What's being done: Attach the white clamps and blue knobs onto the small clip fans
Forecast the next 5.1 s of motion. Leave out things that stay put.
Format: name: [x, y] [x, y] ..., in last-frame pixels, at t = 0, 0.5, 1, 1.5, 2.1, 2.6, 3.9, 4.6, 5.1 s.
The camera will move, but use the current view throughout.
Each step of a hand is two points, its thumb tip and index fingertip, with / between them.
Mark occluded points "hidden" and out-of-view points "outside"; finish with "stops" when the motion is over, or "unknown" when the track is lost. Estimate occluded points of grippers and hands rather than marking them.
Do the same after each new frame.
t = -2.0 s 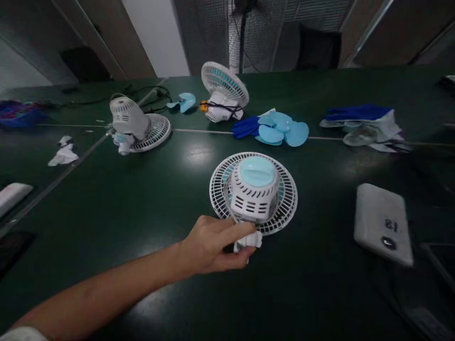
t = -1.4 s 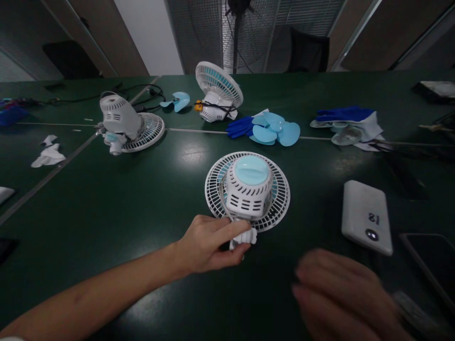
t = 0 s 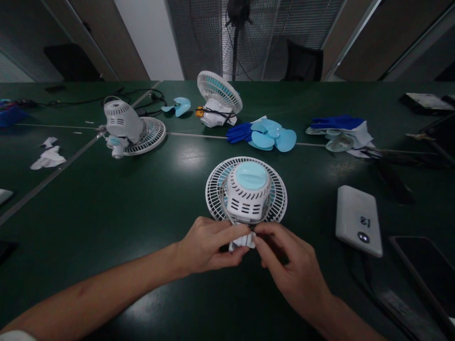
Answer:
right hand: [255, 241]/[252, 241] [256, 242]/[252, 244] [256, 237]/[253, 247] [255, 243]/[251, 243] [260, 251]/[253, 237] [257, 246]/[252, 240] [260, 251]/[253, 240] [255, 241]/[251, 259] [255, 241]/[249, 253]

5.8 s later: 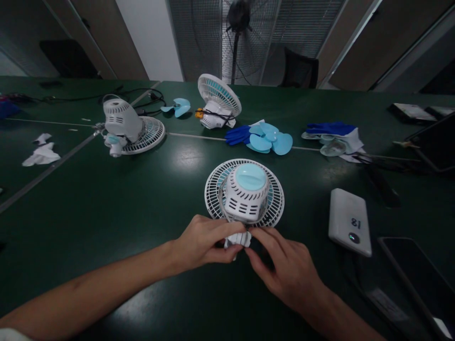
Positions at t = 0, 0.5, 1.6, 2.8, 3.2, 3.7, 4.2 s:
right hand: [251, 248]/[248, 233] [252, 248]/[246, 240] [252, 239]/[246, 248] [249, 247]/[243, 248] [254, 244]/[247, 237] [250, 237]/[248, 258] [251, 239]/[247, 251]

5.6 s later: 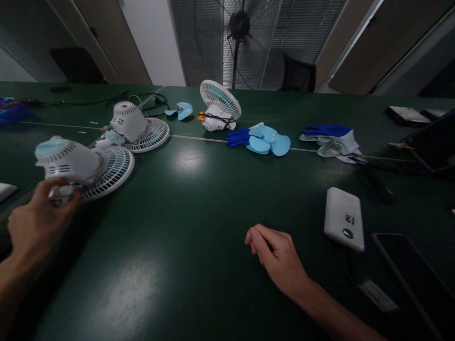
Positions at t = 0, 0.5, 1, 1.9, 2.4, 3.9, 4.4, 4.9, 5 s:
white clip fan without cap: [138, 127] [138, 127] [143, 126] [148, 124] [148, 123] [241, 189] stops
white plastic clamp: [105, 143] [105, 143] [105, 143] [105, 143] [105, 143] [155, 177] [205, 224] [217, 232] [220, 233]
small blue knob: [111, 135] [111, 135] [132, 133] [145, 132] [170, 144] hidden [286, 203] [257, 225] [257, 225]
right hand: [251, 231]/[248, 247] [250, 231]/[247, 247] [250, 232]/[249, 249] [250, 231]/[249, 248] [250, 233]/[249, 250] [282, 194]/[271, 179] [280, 203]/[279, 198] [255, 223]/[251, 219] [255, 223]/[251, 218]

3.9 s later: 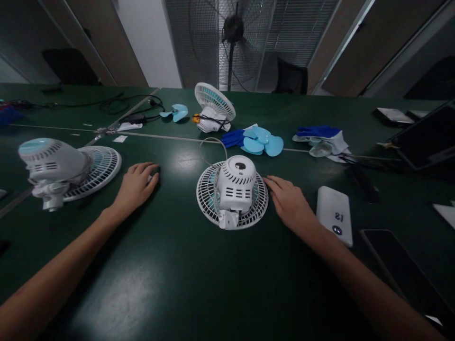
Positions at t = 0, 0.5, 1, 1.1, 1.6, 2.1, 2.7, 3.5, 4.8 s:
white plastic clamp: [149, 178] [194, 222] [203, 230] [206, 232] [219, 234] [221, 223] [222, 226] [218, 224] [213, 223]
small blue knob: hidden [279, 202] [252, 224] [251, 225] [251, 225] [250, 229] [246, 229] [239, 232] [226, 225]
left hand: [161, 176]/[162, 166] [199, 224]/[202, 221] [210, 243]/[212, 231] [210, 245]/[215, 235] [215, 266]/[232, 269] [215, 256]/[234, 250] [217, 251]/[238, 245] [210, 251]/[228, 244] [211, 218]/[215, 218]
right hand: [275, 194]/[264, 179] [270, 202]/[268, 197] [247, 222]/[243, 218] [246, 221]/[242, 217] [245, 224]/[245, 214] [245, 227]/[242, 219] [244, 227]/[242, 219] [244, 233]/[237, 224] [241, 238]/[221, 219]

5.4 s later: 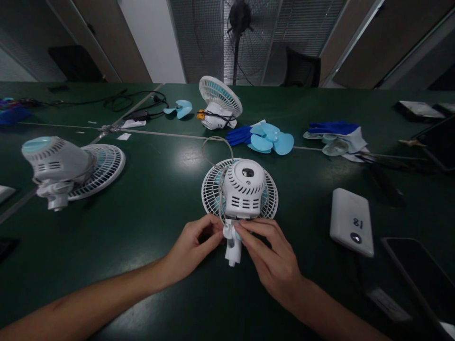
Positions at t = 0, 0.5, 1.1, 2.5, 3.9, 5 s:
left hand: [226, 235]/[225, 236] [225, 234]/[227, 236] [225, 232]/[228, 236] [224, 230]/[229, 236] [226, 232]/[228, 243] [226, 234]/[227, 245]
right hand: [252, 240]/[237, 226] [249, 242]/[238, 224] [249, 243]/[240, 223] [253, 240]/[240, 227] [253, 244]/[246, 241] [255, 241]/[245, 228]

